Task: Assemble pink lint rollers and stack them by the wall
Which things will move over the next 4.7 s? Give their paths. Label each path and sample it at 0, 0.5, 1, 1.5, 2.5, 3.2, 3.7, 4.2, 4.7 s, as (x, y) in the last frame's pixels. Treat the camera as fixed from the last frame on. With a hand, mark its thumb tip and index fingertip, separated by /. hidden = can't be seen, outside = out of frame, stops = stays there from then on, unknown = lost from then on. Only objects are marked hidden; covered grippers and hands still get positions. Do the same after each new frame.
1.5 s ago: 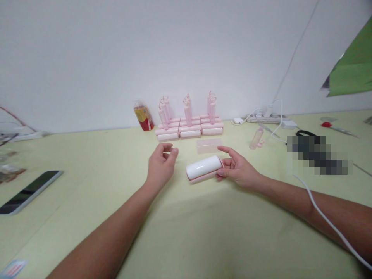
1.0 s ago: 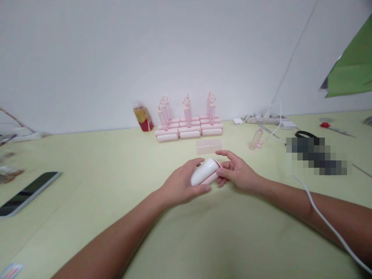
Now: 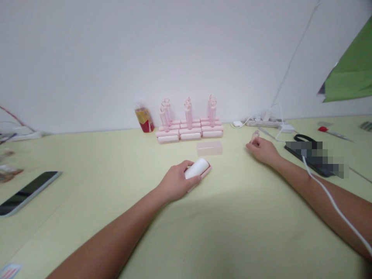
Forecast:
pink lint roller head with white roll: (198, 170) (191, 164) (193, 171) (198, 175) (201, 176) (188, 173) (183, 174) (178, 174) (174, 179)
clear pink handle tube: (255, 137) (237, 149) (216, 174) (219, 177) (218, 177) (209, 180) (213, 185) stops
pink end cap with hanging loop: (247, 151) (247, 151) (247, 151) (247, 151) (247, 151) (241, 156) (226, 168) (220, 182) (218, 185)
left hand: (200, 178)/(195, 167) (195, 168)/(193, 160) (199, 176)/(197, 164) (204, 180)/(201, 164) (209, 181)/(205, 166) (195, 172)/(187, 161) (206, 184)/(211, 169) (209, 186)/(207, 186) (210, 190)/(206, 189)
right hand: (248, 145)/(252, 148) (236, 155)/(237, 155) (220, 181)/(216, 178) (218, 184)/(215, 181) (217, 185)/(212, 182) (240, 158)/(235, 156) (228, 172)/(220, 164) (223, 187)/(218, 185) (219, 188)/(225, 192)

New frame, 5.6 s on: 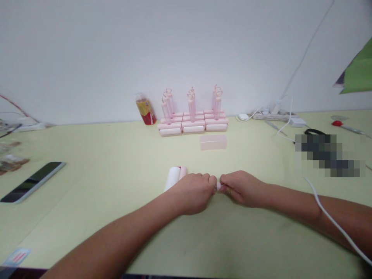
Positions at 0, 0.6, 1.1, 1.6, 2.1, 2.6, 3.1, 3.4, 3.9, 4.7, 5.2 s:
pink lint roller head with white roll: (175, 177) (177, 173) (183, 184) (181, 179) (191, 163) (192, 165) (193, 164) (193, 164) (194, 161) (192, 135) (194, 129)
clear pink handle tube: hidden hidden (206, 179) (207, 179) (214, 168) (213, 170) (214, 168) (214, 168) (213, 166) (191, 122) (190, 115)
pink end cap with hanging loop: (220, 186) (221, 182) (224, 180) (224, 180) hidden hidden hidden hidden (229, 171) (191, 107) (189, 101)
translucent pink roller cover: (213, 142) (213, 142) (219, 140) (174, 151) (172, 162) (181, 162) (182, 160) (184, 160) (187, 159) (193, 141) (195, 134)
left hand: (208, 193)/(209, 192) (212, 189)/(211, 187) (216, 146)/(218, 135) (180, 148)/(173, 143) (176, 160)/(176, 154) (185, 161)/(184, 156) (185, 160)/(182, 152) (187, 161)/(185, 153) (193, 157)/(188, 150) (190, 142)/(187, 136) (190, 133)/(187, 124)
right hand: (222, 190)/(228, 192) (220, 184)/(231, 191) (224, 181)/(232, 186) (213, 191)/(209, 175) (221, 175)/(220, 173) (220, 177)/(219, 174) (220, 176)/(219, 174) (220, 176)/(218, 173) (219, 173)/(216, 168) (229, 158)/(222, 154) (224, 158)/(219, 157)

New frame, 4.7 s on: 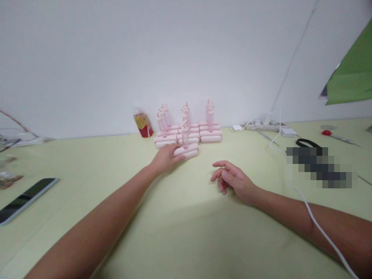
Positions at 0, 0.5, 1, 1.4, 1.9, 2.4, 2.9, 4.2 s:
pink lint roller head with white roll: (187, 150) (189, 142) (186, 144) (186, 144) (186, 144) (186, 144) (186, 144) (200, 160)
clear pink handle tube: (185, 136) (185, 129) (184, 129) (184, 129) (184, 129) (184, 129) (184, 129) (173, 172)
pink end cap with hanging loop: (185, 123) (184, 117) (183, 116) (183, 116) (183, 116) (183, 116) (183, 116) (154, 180)
translucent pink roller cover: (188, 155) (190, 148) (186, 149) (186, 149) (186, 149) (186, 149) (186, 149) (209, 159)
left hand: (185, 156)/(183, 149) (186, 147)/(183, 137) (165, 154)/(157, 147) (197, 175)/(191, 162) (204, 182)/(202, 169) (204, 182)/(203, 169) (197, 176)/(195, 166) (202, 168)/(201, 169)
right hand: (221, 173)/(215, 168) (217, 172)/(213, 171) (216, 154)/(215, 152) (212, 168)/(209, 165) (207, 179)/(202, 172) (207, 179)/(202, 172) (207, 179)/(202, 172) (205, 175)/(202, 163)

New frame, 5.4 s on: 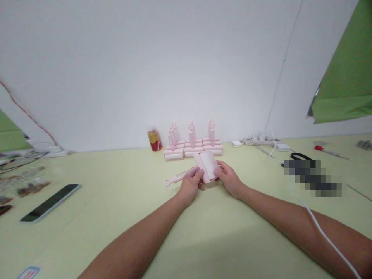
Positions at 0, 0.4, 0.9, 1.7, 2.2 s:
pink lint roller head with white roll: (205, 168) (204, 167) (195, 165) (200, 168) (209, 172)
clear pink handle tube: (184, 175) (182, 174) (174, 170) (179, 169) (186, 171)
pink end cap with hanging loop: (170, 181) (168, 180) (160, 174) (164, 170) (171, 173)
translucent pink roller cover: (212, 166) (214, 164) (216, 158) (217, 165) (221, 162)
left hand: (203, 170)/(205, 174) (201, 169)/(204, 170) (191, 165)/(194, 166) (196, 166)/(199, 171) (205, 172)/(209, 179)
right hand: (214, 171)/(212, 164) (216, 168)/(214, 163) (223, 166)/(222, 155) (228, 170)/(222, 158) (216, 168)/(212, 166)

